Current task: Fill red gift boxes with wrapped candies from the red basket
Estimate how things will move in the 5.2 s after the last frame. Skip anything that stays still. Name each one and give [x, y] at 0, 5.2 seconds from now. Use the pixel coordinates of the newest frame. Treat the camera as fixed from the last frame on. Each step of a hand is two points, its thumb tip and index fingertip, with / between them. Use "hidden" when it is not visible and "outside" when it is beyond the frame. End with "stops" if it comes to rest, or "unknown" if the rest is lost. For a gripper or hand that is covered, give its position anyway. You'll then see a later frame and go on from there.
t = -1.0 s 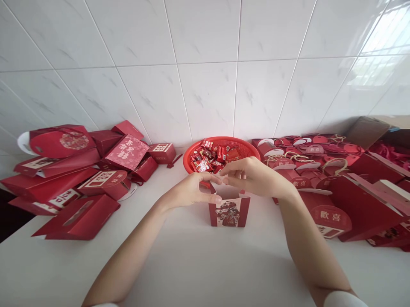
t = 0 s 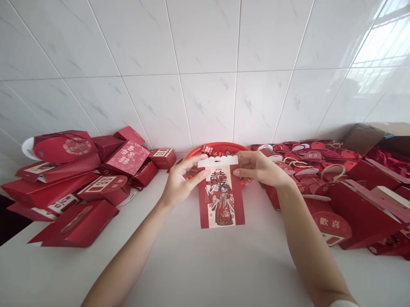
right hand: [231, 173]/[234, 171] [253, 245]/[252, 248]

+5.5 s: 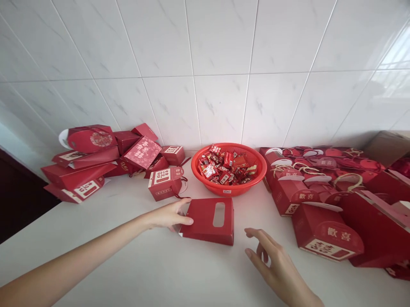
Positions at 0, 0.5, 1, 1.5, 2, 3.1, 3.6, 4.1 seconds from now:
red gift bag with oval window: [209, 220] [232, 228] [232, 221] [233, 229] [224, 233] [220, 216] stops
left hand: [196, 224]/[194, 202] [208, 224]/[216, 208] [221, 204]/[230, 197] [229, 185]/[245, 186] [228, 198]/[231, 198] [219, 174]/[229, 158] [228, 161]/[231, 158] [228, 156]/[227, 149]
right hand: [249, 247]/[244, 233] [259, 235]/[259, 240] [249, 246]/[250, 254] [250, 197]/[244, 189] [237, 220]/[237, 221] [235, 155]/[235, 157] [239, 154]/[240, 155] [232, 153]/[236, 156]

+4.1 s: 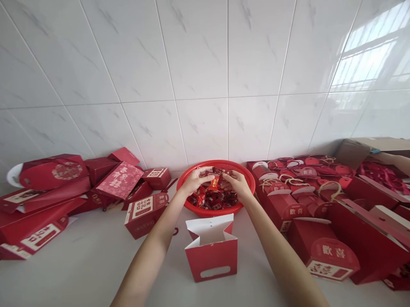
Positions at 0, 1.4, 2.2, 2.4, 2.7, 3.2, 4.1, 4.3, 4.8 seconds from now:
left hand: [216, 177]/[215, 169] [218, 183]/[220, 179] [213, 183]/[219, 174] [212, 177]/[214, 173] [209, 172]/[212, 170] [217, 183]/[219, 183] [206, 184]/[212, 182] [207, 182]/[212, 172] [211, 182]/[214, 173]
right hand: [220, 174]/[224, 176] [215, 182]/[219, 180] [218, 180]/[220, 177] [221, 180]/[224, 175] [221, 181]/[223, 176] [218, 184]/[220, 176] [226, 175]/[227, 173] [224, 176]/[226, 172] [223, 177]/[225, 173]

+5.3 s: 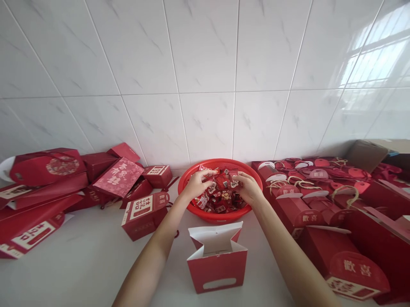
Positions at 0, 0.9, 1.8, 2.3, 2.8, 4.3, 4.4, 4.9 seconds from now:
handful of red wrapped candies: [230, 179] [236, 181] stops
left hand: [212, 182]/[218, 174] [211, 198]/[215, 186] [228, 175]/[212, 180] [221, 177]/[227, 175] [213, 179]/[228, 174] [223, 179]/[222, 183] [224, 177]/[220, 185] [221, 177]/[224, 177]
right hand: [231, 176]/[234, 175] [234, 172]/[236, 173] [235, 171]/[237, 170] [235, 171]/[236, 172] [233, 173]/[234, 172] [236, 172]/[242, 172] stops

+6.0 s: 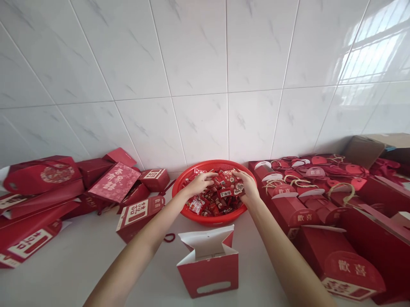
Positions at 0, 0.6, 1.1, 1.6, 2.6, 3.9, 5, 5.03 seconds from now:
red gift bag with oval window: [209, 267] [209, 267] [209, 267] [209, 267] [220, 255] [217, 256] [207, 246] [208, 247]
handful of red wrapped candies: [230, 185] [229, 186] [230, 187] [227, 190] [217, 184] hidden hidden hidden
left hand: [213, 183]/[221, 175] [207, 191]/[212, 187] [209, 186]/[217, 182] [205, 194]/[209, 180] [209, 253]/[218, 221] [204, 237]/[218, 221] [197, 217]/[207, 214] [198, 217]/[206, 215]
right hand: [231, 172]/[236, 173] [231, 173]/[236, 173] [231, 171]/[236, 172] [229, 172]/[233, 170] [215, 178]/[218, 170] [207, 215]/[204, 210] [216, 210]/[231, 220] [217, 210]/[232, 221]

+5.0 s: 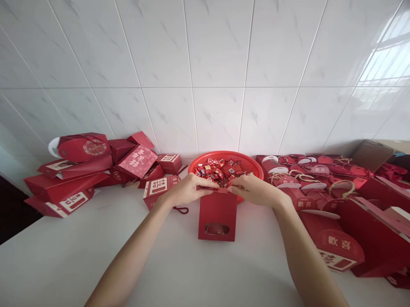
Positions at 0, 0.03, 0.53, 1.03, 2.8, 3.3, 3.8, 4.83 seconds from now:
red gift box with round floral emblem: [83, 148] [83, 148] [83, 148] [83, 148] [83, 148] [83, 148] [87, 147] [243, 237]
left hand: [212, 191]/[220, 190] [213, 191]/[219, 191] [214, 195]/[219, 187] [216, 195]/[218, 189] [219, 194]/[221, 193] [125, 135]/[112, 125] [84, 144]/[79, 143] [241, 263]/[233, 257]

